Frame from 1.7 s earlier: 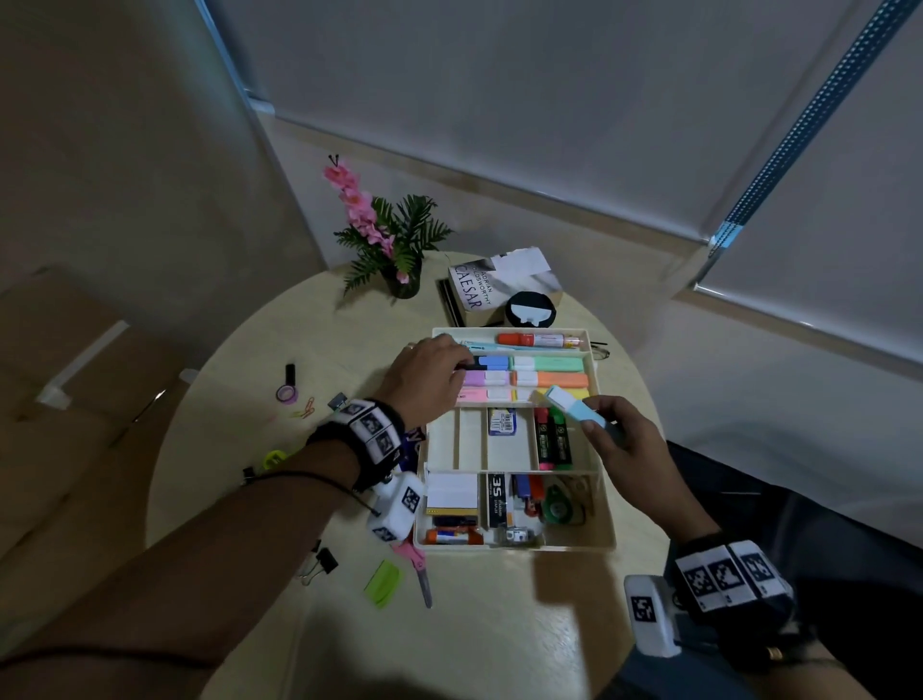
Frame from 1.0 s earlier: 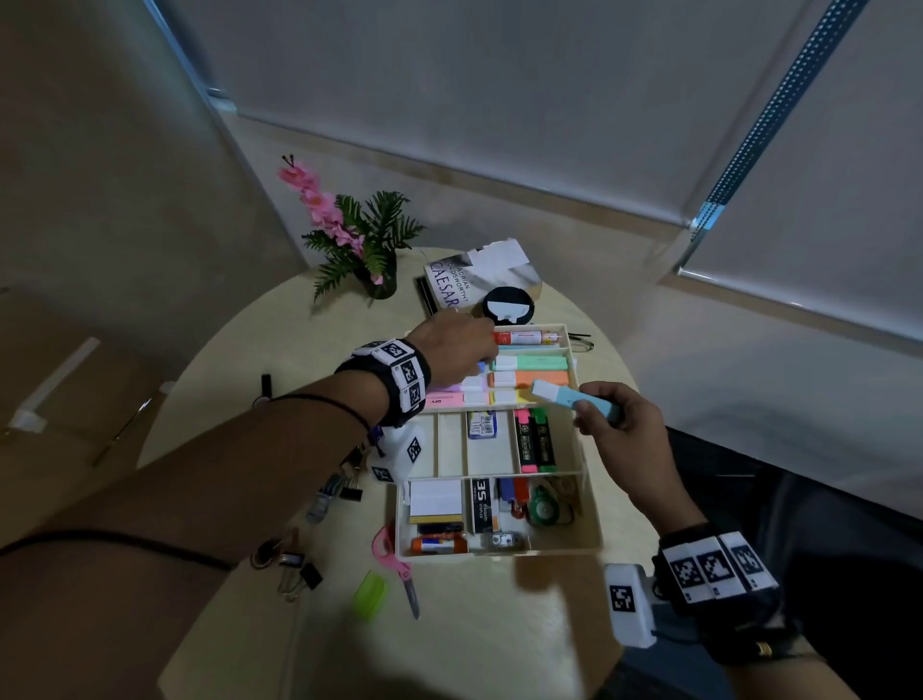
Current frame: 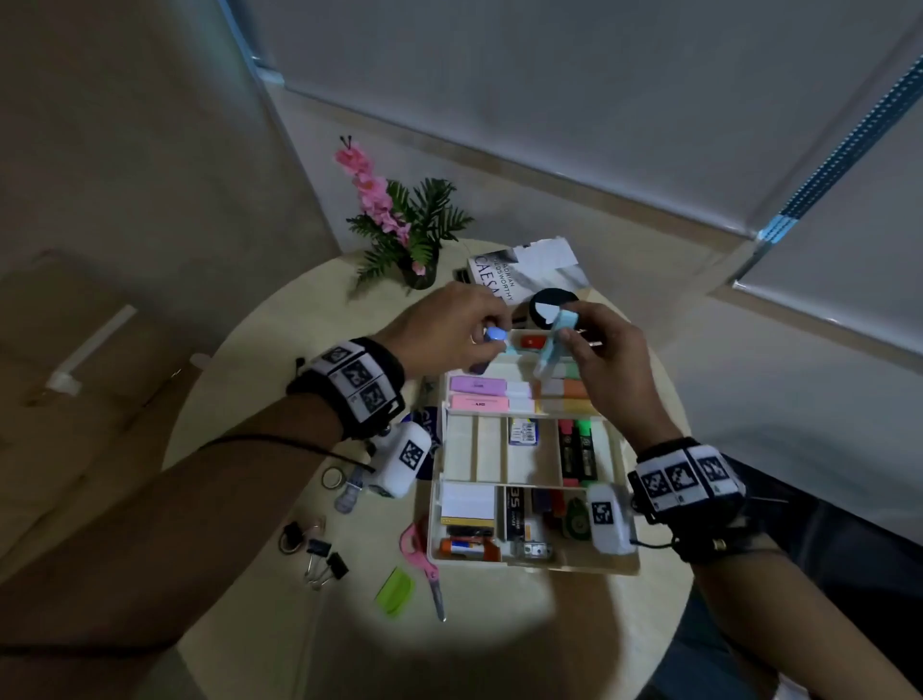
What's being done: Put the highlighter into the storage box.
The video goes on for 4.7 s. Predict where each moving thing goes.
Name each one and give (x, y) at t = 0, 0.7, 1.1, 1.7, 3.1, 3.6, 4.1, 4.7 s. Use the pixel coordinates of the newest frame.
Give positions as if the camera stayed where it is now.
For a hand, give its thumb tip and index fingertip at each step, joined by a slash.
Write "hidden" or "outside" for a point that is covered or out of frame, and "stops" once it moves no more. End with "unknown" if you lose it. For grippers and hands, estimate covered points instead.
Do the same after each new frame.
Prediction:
pastel blue highlighter: (557, 320) (481, 367) (488, 368) (500, 369) stops
black highlighter with blue cap: (490, 339) (394, 372) (547, 415) (610, 452) stops
green and black pen: hidden (366, 444) (366, 444) (366, 444) (352, 435) (292, 479) (236, 485) (291, 439)
dark metal drawing compass: hidden hidden hidden hidden (385, 401) (385, 401) (404, 394) (377, 444)
left hand: (497, 345)/(501, 335) (395, 366)/(393, 353) (538, 388)/(534, 380) (517, 476)/(530, 453) (214, 526)/(223, 518) (267, 491)/(285, 457) (224, 498)/(230, 508) (265, 455)/(280, 441)
right hand: (566, 333)/(562, 316) (497, 355)/(479, 348) (545, 448)/(546, 424) (604, 474)/(616, 473) (351, 447)/(362, 452) (303, 497)/(309, 506) (406, 417)/(414, 425) (397, 464)/(394, 473)

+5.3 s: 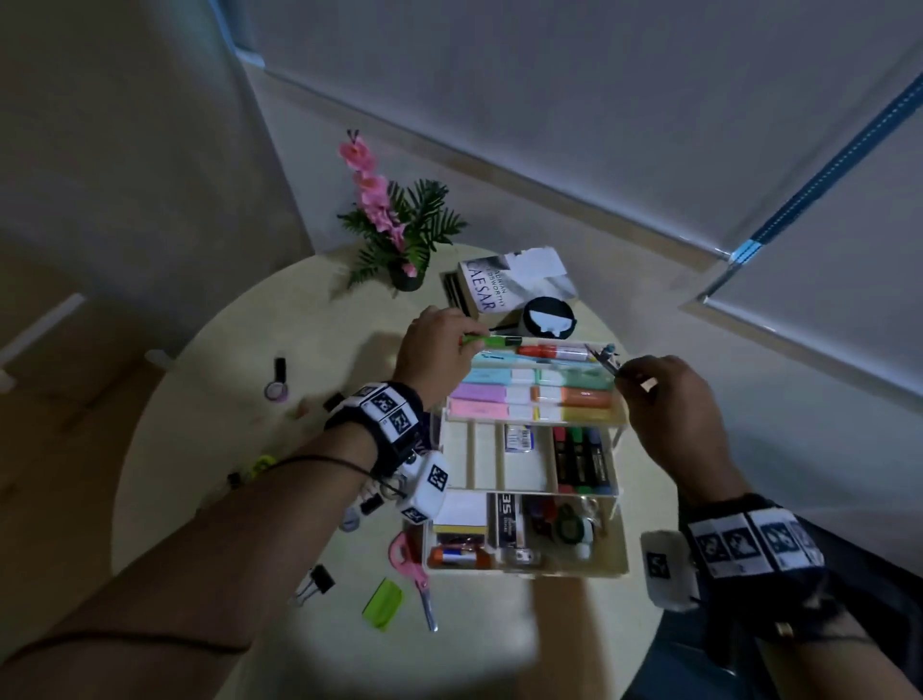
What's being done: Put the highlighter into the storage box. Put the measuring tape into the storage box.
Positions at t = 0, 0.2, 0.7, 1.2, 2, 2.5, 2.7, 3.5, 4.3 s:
dark metal drawing compass: (607, 361) (607, 348) (572, 354) (558, 356) (577, 358) stops
gray rectangular sharpener: hidden hidden hidden hidden (339, 503) (344, 494) (346, 496) (356, 527) (550, 475)
round lime green sharpener: (264, 465) (264, 465) (264, 465) (264, 465) (264, 465) (264, 465) (264, 465) (269, 465) (471, 488)
left hand: (480, 344)/(485, 335) (489, 341)/(494, 334) (487, 348)/(485, 344) (464, 365)/(467, 357) (257, 543)/(263, 538) (192, 558)/(201, 553) (207, 526)/(215, 514) (271, 476)/(265, 471) (472, 504)/(472, 497)
right hand: (623, 383)/(621, 376) (627, 364)/(620, 359) (594, 359)/(582, 355) (592, 361)/(573, 355) (348, 538)/(341, 501) (321, 511)/(346, 497) (328, 520)/(344, 516) (352, 556)/(358, 551) (550, 493)/(549, 473)

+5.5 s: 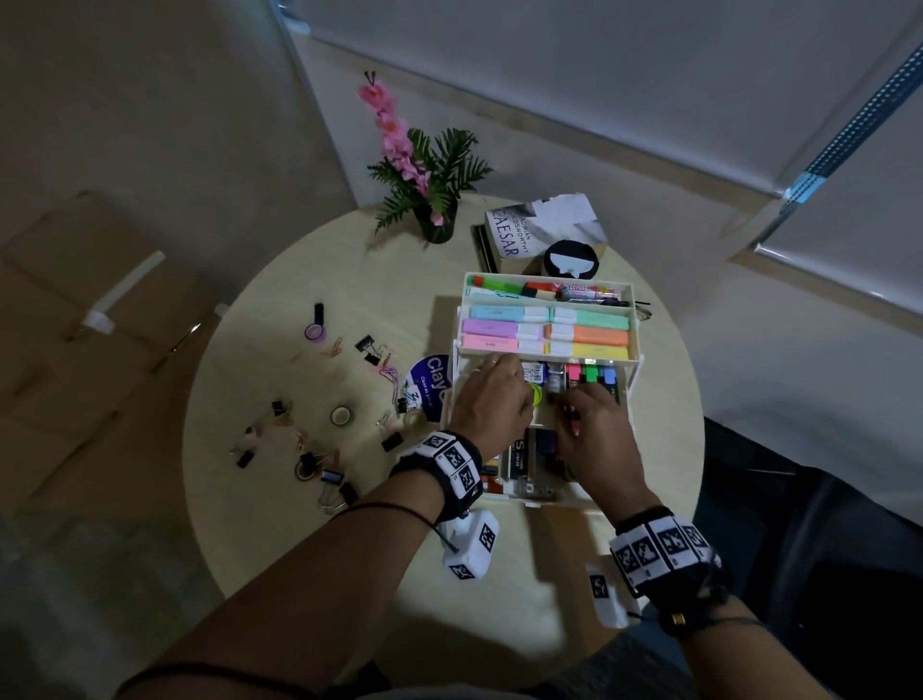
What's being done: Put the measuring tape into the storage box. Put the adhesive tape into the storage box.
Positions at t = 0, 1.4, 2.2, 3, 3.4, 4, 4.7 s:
yellowish tape roll: hidden hidden (463, 391) (465, 373) (473, 364) stops
white tape roll: (342, 416) (342, 416) (355, 410) (411, 414) (450, 393) (471, 382) (471, 378)
left hand: (529, 406)/(525, 413) (275, 467)/(284, 458) (347, 422)/(348, 417) (402, 429)/(402, 424) (444, 407)/(448, 399) (468, 389)/(473, 388) (248, 443)/(255, 438)
right hand: (564, 418)/(558, 404) (393, 444)/(392, 434) (462, 409)/(455, 395) (467, 387)/(469, 392) (494, 395)/(483, 379) (503, 427)/(493, 412) (320, 371)/(324, 363)

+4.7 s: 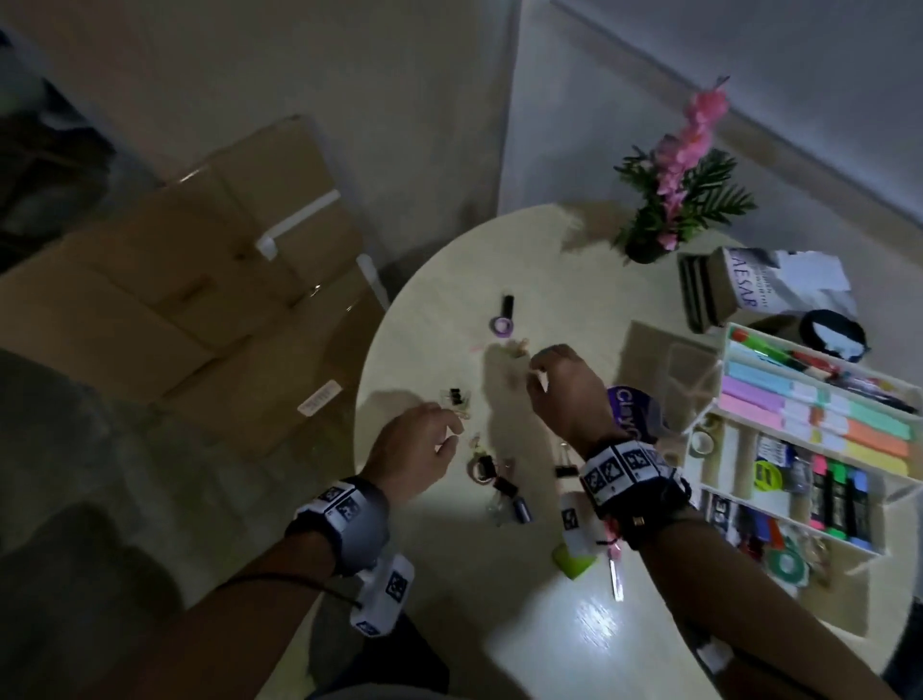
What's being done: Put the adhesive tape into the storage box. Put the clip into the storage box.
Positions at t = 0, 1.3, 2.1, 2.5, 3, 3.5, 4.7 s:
purple tape roll: (502, 326) (511, 378) (697, 462) (698, 459) (700, 464) stops
cream and brown tape roll: (482, 469) (488, 476) (575, 455) (658, 477) (714, 460) (708, 452) (708, 453)
left hand: (456, 438)/(462, 434) (479, 486)/(481, 481) (582, 462)/(578, 465) (681, 488)/(671, 489) (720, 475)/(717, 465) (709, 466)/(711, 463) (427, 381)/(434, 382)
right hand: (534, 380)/(534, 371) (506, 383)/(510, 382) (705, 477)/(700, 472) (708, 480)/(700, 475) (742, 497)/(723, 487) (762, 532)/(750, 529) (508, 308)/(521, 305)

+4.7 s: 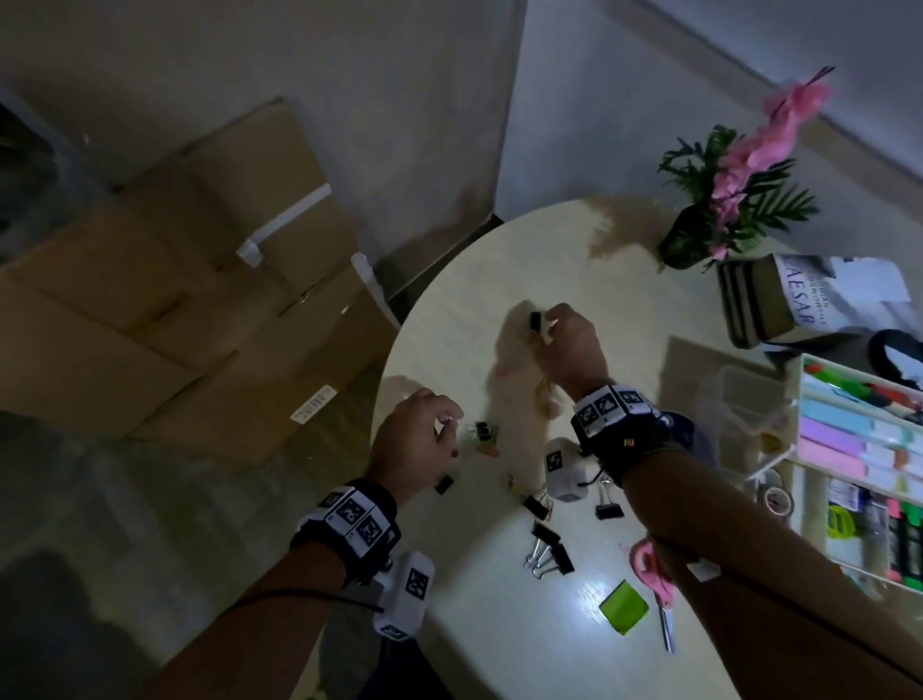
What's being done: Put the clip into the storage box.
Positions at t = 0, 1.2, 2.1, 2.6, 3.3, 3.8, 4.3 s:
small black rectangular stick: (535, 322) (723, 500) (713, 579) hidden hidden hidden hidden
green sticky note pad: (623, 606) (623, 606) (623, 606) (623, 606) (623, 624) (735, 542) (744, 538)
left hand: (452, 421)/(459, 421) (562, 536)/(573, 536) (568, 547)/(578, 538) (498, 525)/(516, 513) (570, 552)/(584, 544) (637, 600)/(653, 584) (511, 520)/(524, 511)
right hand: (536, 328)/(548, 322) (722, 515)/(722, 494) (761, 613)/(717, 597) (640, 580)/(636, 574) (621, 645)/(628, 589) (724, 555)/(733, 553) (716, 573)/(718, 565)

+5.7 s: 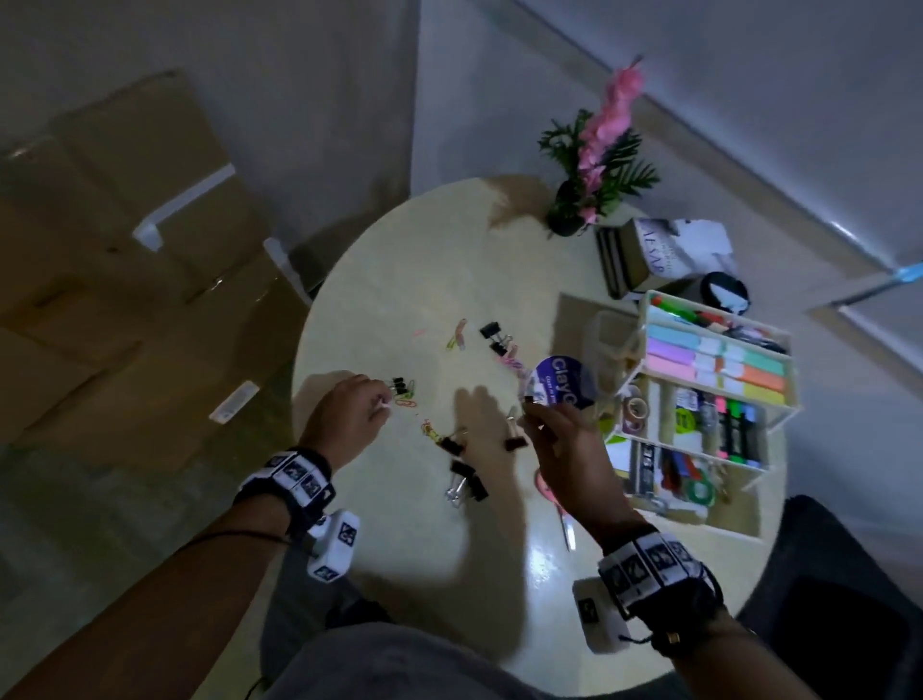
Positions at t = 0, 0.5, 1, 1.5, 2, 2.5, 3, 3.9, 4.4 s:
small pink eraser: (529, 410) (711, 444) (702, 436) (708, 442) hidden hidden hidden hidden hidden
small heart-shaped eraser: (384, 404) (580, 415) (706, 442) (708, 444) hidden hidden hidden hidden hidden
small black binder clip: (399, 385) (399, 385) (399, 385) (399, 385) (399, 385) (399, 385) (399, 385) (398, 394) (356, 420)
small black binder clip: (528, 402) (528, 402) (528, 402) (528, 402) (528, 402) (528, 402) (527, 403) (514, 443) hidden
left hand: (385, 412)/(389, 404) (594, 426)/(590, 424) (708, 445)/(701, 439) (706, 443)/(690, 443) (679, 457)/(682, 448) (549, 456)/(554, 451) (402, 427)/(414, 413) (401, 404)/(411, 394) (374, 441)/(369, 422)
right hand: (531, 426)/(525, 411) (713, 448)/(706, 439) (707, 457)/(698, 452) (712, 454)/(708, 456) (700, 487)/(705, 450) (627, 479)/(618, 457) (529, 416)/(523, 395) (534, 439)/(519, 452) (468, 506)/(480, 477)

